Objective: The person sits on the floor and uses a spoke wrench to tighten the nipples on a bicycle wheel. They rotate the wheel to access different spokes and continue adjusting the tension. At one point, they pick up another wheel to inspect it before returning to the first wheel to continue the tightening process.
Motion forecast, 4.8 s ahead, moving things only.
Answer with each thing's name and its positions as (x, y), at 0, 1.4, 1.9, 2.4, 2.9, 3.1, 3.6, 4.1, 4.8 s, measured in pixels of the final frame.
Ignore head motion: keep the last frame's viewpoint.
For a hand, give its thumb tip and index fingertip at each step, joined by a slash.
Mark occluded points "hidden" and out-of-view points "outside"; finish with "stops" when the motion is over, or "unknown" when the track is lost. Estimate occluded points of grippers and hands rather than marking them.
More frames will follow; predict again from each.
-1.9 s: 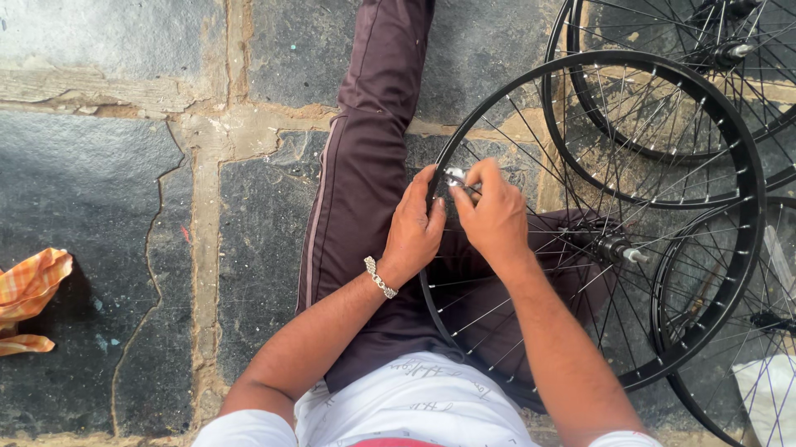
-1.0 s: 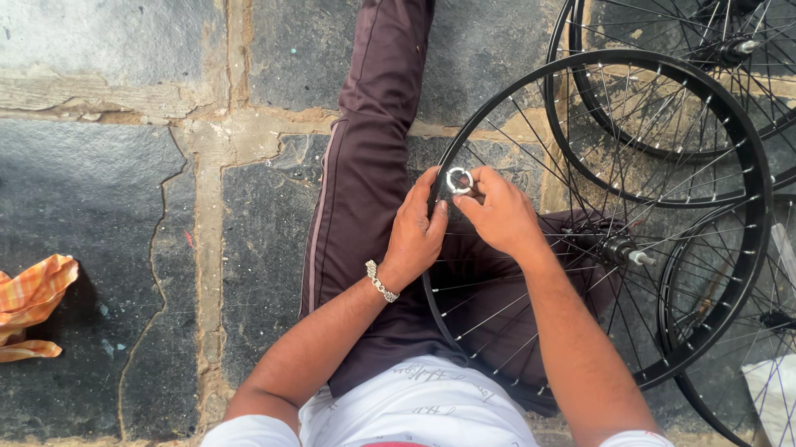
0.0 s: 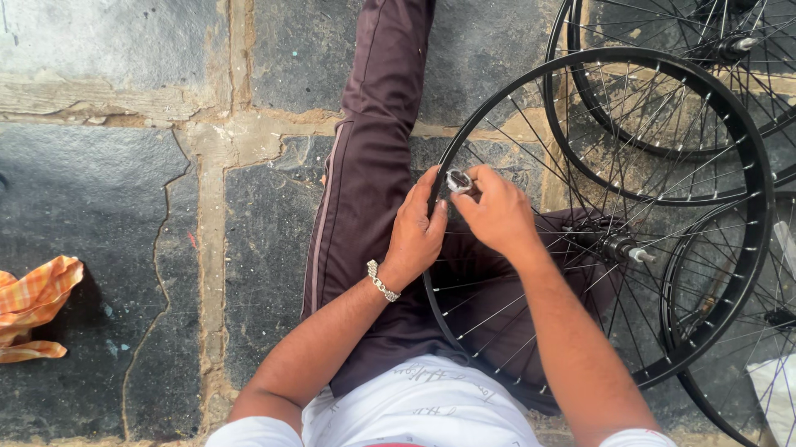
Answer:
black spoked bicycle wheel: (598, 223) (600, 222) (589, 219) (590, 219) (586, 220) stops
round silver spoke wrench: (459, 181) (463, 172) (450, 174) (450, 177) (443, 185) stops
left hand: (442, 202)/(437, 163) (435, 203)/(425, 193) (431, 200)/(422, 182) (430, 200)/(423, 179) (430, 199)/(422, 181) (431, 198)/(420, 181) (433, 198)/(415, 179) (431, 199)/(418, 185) (433, 200)/(419, 186)
right hand: (457, 194)/(468, 181) (473, 166)/(478, 166) (454, 186)/(462, 175) (455, 180)/(461, 170) (451, 178)/(456, 172) (452, 177)/(454, 172) (444, 200)/(452, 173) stops

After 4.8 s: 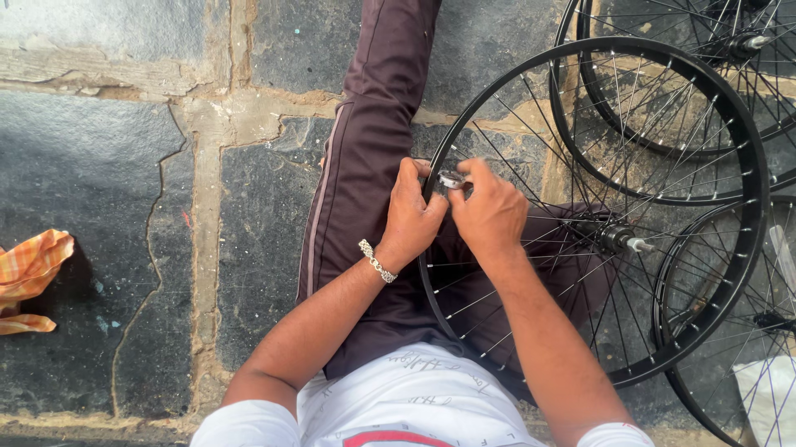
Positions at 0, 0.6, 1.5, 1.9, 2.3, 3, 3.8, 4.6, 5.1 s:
black spoked bicycle wheel: (595, 215) (594, 214) (595, 212) (593, 209) (602, 211) (612, 211) stops
left hand: (440, 190)/(427, 174) (443, 190)/(427, 174) (437, 190)/(426, 172) (440, 186)/(425, 172) (445, 193)/(432, 168) (440, 211)/(440, 165) stops
right hand: (452, 187)/(464, 167) (450, 195)/(461, 165) (449, 182)/(468, 166) (446, 190)/(459, 162) (450, 189)/(460, 170) (461, 178)/(479, 161) (456, 190)/(468, 162) (458, 179)/(477, 155) (459, 186)/(471, 156)

